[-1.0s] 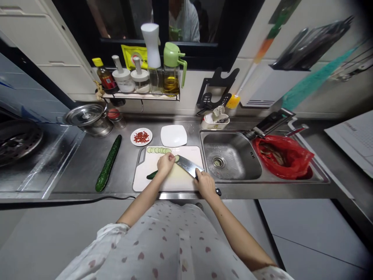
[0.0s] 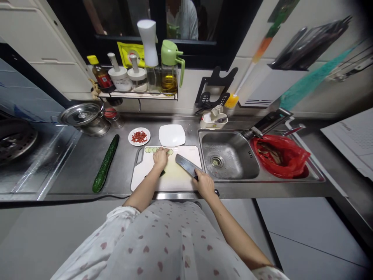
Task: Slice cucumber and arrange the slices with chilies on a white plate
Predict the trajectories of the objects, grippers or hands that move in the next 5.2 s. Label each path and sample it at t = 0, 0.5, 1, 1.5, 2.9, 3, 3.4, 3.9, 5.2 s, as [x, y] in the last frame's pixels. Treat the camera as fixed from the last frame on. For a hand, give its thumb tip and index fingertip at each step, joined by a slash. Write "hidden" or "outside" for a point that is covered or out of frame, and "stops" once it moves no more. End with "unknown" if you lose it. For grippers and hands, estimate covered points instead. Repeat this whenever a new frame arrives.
kitchen knife: [188, 166] [186, 164] [185, 164] [187, 163] [189, 162] [189, 163] [190, 164] [181, 173] [174, 178]
short cucumber piece: [163, 173] [163, 173] [157, 172] [131, 155] [128, 158] stops
cucumber slice: [171, 152] [170, 152] [170, 152] [170, 152] [170, 152] [170, 152] [170, 152] [164, 165] [161, 168]
left hand: [168, 154]/[169, 150] [169, 161]/[166, 158] [157, 177]/[157, 168] [133, 158]/[127, 154] [167, 155]/[166, 152] [169, 154]/[168, 150] [167, 154]/[169, 150] [160, 165]/[160, 163] [157, 166]/[156, 164]
right hand: [196, 179]/[195, 170] [193, 177]/[193, 169] [191, 175]/[190, 168] [192, 173]/[193, 168] [194, 172]/[194, 173] [194, 173]/[195, 174] [196, 173]/[196, 175] [187, 179]/[188, 180] [185, 188]/[183, 186]

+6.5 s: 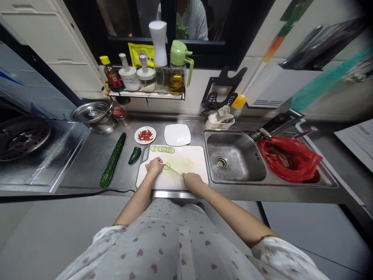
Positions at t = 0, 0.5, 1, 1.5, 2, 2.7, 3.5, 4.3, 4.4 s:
kitchen knife: [177, 173] [188, 175] [192, 171] [192, 171] [195, 172] [192, 173] [185, 178] [182, 175] [182, 175]
cucumber slice: [167, 166] [167, 166] [157, 156] stops
cucumber slice: [172, 150] [172, 150] [172, 150] [172, 150] [172, 150] [172, 163] [171, 167] stops
left hand: [163, 164]/[161, 162] [165, 166]/[164, 164] [153, 156]/[154, 154] [152, 155]/[153, 153] [172, 152]/[170, 147] [169, 163]/[168, 160] [166, 164]/[166, 164] stops
right hand: [188, 179]/[184, 178] [197, 182]/[196, 183] [198, 178]/[199, 180] [199, 179]/[200, 181] [202, 179]/[202, 182] [199, 181]/[200, 183] [193, 185]/[194, 186] [190, 183]/[189, 183] [190, 182]/[189, 182]

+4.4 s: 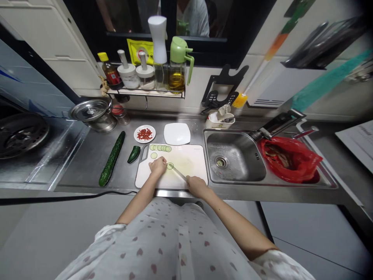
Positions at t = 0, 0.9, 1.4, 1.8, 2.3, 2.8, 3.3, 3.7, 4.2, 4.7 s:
kitchen knife: [181, 174] [180, 173] [190, 170] [190, 169] [190, 170] [191, 170] [188, 171] [189, 171] [184, 174] [184, 175]
cucumber slice: [170, 166] [170, 166] [171, 166] [161, 161] [154, 156] stops
cucumber slice: [169, 148] [169, 148] [169, 148] [169, 148] [169, 148] [169, 148] [169, 149] [171, 159] [172, 164] [172, 164]
left hand: [165, 164]/[165, 163] [166, 163]/[165, 162] [168, 165]/[168, 164] [159, 159]/[159, 159] [150, 158]/[150, 156] [164, 153]/[164, 149] [167, 151]/[168, 147] [169, 158]/[169, 155] [168, 162]/[168, 160] [167, 161]/[168, 160]
right hand: [189, 181]/[188, 182] [191, 180]/[187, 179] [196, 178]/[197, 180] [196, 177]/[197, 178] [196, 178]/[197, 180] [197, 178]/[198, 180] [195, 179]/[195, 182] [195, 179]/[195, 181] [191, 182]/[193, 182] [192, 184]/[193, 184]

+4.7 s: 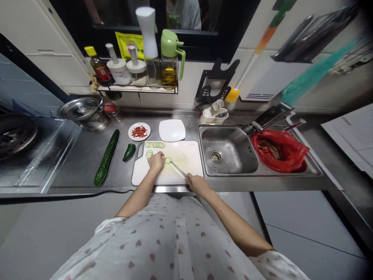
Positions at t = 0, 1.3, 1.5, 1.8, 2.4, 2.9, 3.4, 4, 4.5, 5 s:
kitchen knife: [180, 170] [178, 167] [178, 167] [177, 167] [177, 164] [177, 164] [184, 162] stops
cucumber slice: [168, 160] [168, 160] [168, 160] [168, 161] [168, 160] [169, 160] [169, 160] [152, 157] [150, 154] hidden
left hand: [164, 157]/[164, 156] [164, 157]/[163, 156] [164, 157]/[163, 156] [164, 157]/[163, 156] [164, 157]/[163, 156] [164, 157]/[163, 156] [167, 159]/[166, 158] [150, 157]/[149, 157] [148, 156]/[148, 153] [161, 147]/[159, 144]
right hand: [188, 178]/[189, 178] [185, 175]/[185, 175] [185, 174]/[185, 175] [185, 174]/[184, 174] [188, 172]/[185, 171] [187, 170]/[186, 170] [190, 169]/[191, 171] stops

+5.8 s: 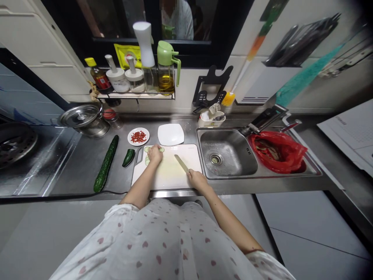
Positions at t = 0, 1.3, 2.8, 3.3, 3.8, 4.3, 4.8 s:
kitchen knife: [182, 165] [178, 170] [176, 168] [175, 168] [176, 166] [184, 171] [188, 166]
cucumber slice: [161, 149] [167, 162] stops
left hand: [159, 152]/[160, 148] [163, 161]/[163, 159] [164, 160]/[163, 159] [163, 160]/[163, 159] [163, 160]/[163, 159] [166, 161]/[165, 160] [165, 162]/[166, 162]

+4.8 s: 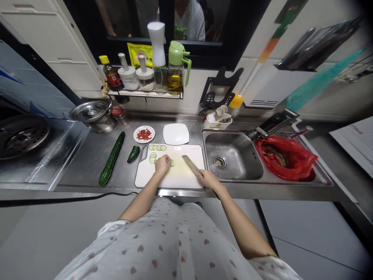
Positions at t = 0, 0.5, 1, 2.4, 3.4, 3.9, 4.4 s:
kitchen knife: [192, 166] [191, 165] [191, 166] [190, 165] [180, 170] stops
cucumber slice: [172, 163] [155, 164] [153, 158] stops
cucumber slice: [164, 148] [164, 148] [164, 148] [171, 162] stops
left hand: [169, 161]/[170, 161] [152, 162]/[153, 161] [153, 158]/[153, 156] [170, 165]/[169, 159] [170, 163]/[168, 159] stops
right hand: [197, 173]/[198, 175] [197, 173]/[198, 175] [196, 172]/[197, 175] [196, 173]/[197, 174] [188, 179]/[189, 181] [189, 179]/[188, 180] [188, 177]/[186, 177]

